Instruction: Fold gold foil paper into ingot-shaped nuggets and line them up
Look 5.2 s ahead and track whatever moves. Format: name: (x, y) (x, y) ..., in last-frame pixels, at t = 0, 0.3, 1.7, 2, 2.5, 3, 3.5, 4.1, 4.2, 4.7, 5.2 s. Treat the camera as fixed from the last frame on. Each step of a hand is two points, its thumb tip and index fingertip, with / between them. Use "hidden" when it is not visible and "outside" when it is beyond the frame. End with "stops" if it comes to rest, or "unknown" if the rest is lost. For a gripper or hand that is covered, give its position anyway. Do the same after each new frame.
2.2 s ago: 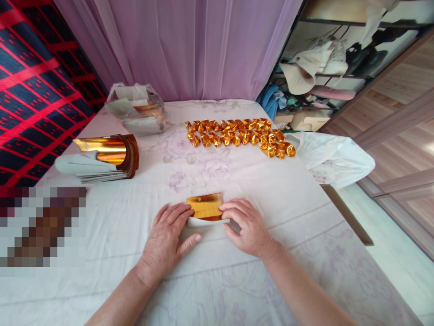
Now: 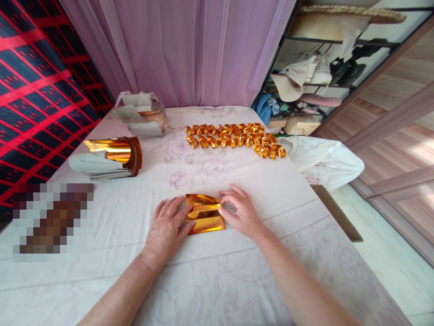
gold foil paper sheet: (205, 214) (205, 213) (205, 202) (202, 210) (206, 212) stops
left hand: (191, 219)/(192, 207) (191, 219)/(192, 206) (197, 222)/(196, 216) (189, 213)/(187, 214) (191, 215)/(189, 208) (198, 232)/(202, 221) (207, 238)/(206, 217) (204, 237)/(208, 217) (204, 238)/(208, 218) (208, 242)/(209, 221) (206, 242)/(209, 221)
right hand: (222, 208)/(221, 206) (222, 206)/(220, 204) (212, 224)/(200, 219) (224, 210)/(222, 201) (219, 206)/(221, 196) (221, 205)/(221, 196) (222, 205)/(221, 195) (236, 221)/(218, 214) (236, 221)/(217, 216) (233, 222)/(219, 221) (232, 220)/(220, 224)

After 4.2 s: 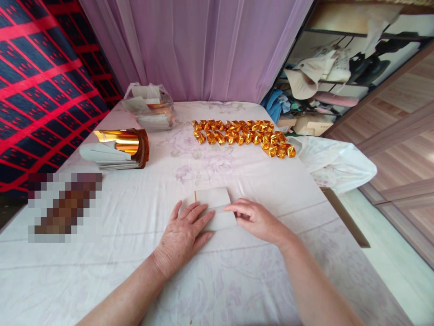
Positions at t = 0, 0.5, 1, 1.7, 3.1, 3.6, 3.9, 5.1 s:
left hand: (208, 233)/(213, 213) (211, 237)/(214, 217) (210, 236)/(213, 216) (208, 234)/(208, 214) (199, 215)/(212, 205) (207, 224)/(210, 207) (213, 232)/(214, 210) (223, 247)/(217, 216)
right hand: (240, 218)/(222, 212) (238, 219)/(224, 216) (236, 217)/(224, 220) (236, 220)/(228, 222) (231, 205)/(229, 211) (229, 203)/(228, 208) stops

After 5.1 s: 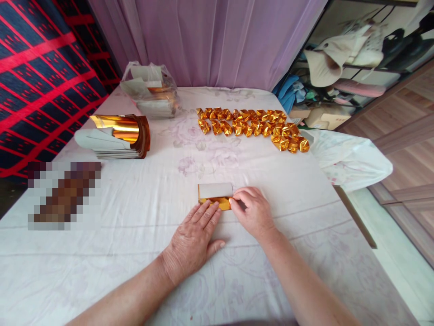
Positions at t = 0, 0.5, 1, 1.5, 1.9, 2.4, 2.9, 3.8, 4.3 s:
right hand: (233, 198)/(232, 203) (233, 198)/(233, 203) (233, 198)/(233, 202) (234, 198)/(233, 195) (234, 199)/(231, 201) (234, 199)/(231, 201) (227, 206)/(229, 200) (245, 197)/(240, 194) (228, 198)/(221, 200)

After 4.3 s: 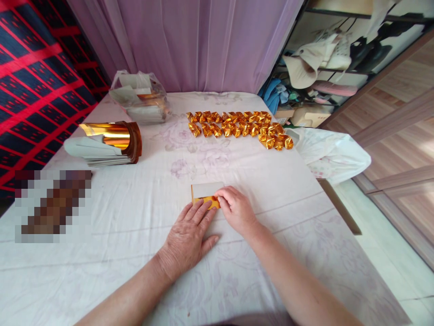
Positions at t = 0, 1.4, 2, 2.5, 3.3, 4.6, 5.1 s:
left hand: (217, 236)/(216, 209) (199, 234)/(199, 210) (196, 231)/(197, 210) (191, 227)/(194, 211) (198, 229)/(200, 207) (200, 233)/(200, 207) (202, 231)/(201, 209)
right hand: (221, 197)/(214, 199) (212, 201)/(213, 201) (218, 203)/(212, 202) (224, 204)/(214, 204) (208, 229)/(208, 202) (212, 227)/(215, 199) (206, 230)/(204, 203)

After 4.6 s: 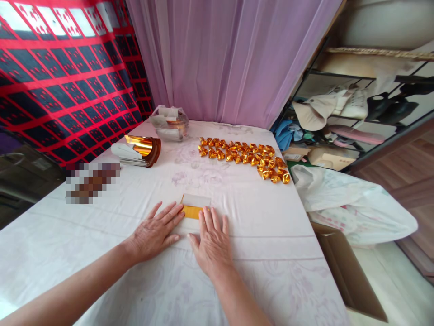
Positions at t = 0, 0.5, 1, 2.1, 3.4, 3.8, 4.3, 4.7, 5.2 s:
left hand: (179, 236)/(186, 214) (180, 234)/(186, 216) (180, 234)/(187, 216) (182, 236)/(188, 218) (178, 228)/(184, 217) (193, 235)/(196, 212) (186, 234)/(189, 211) stops
right hand: (189, 234)/(200, 212) (185, 236)/(190, 212) (195, 234)/(203, 214) stops

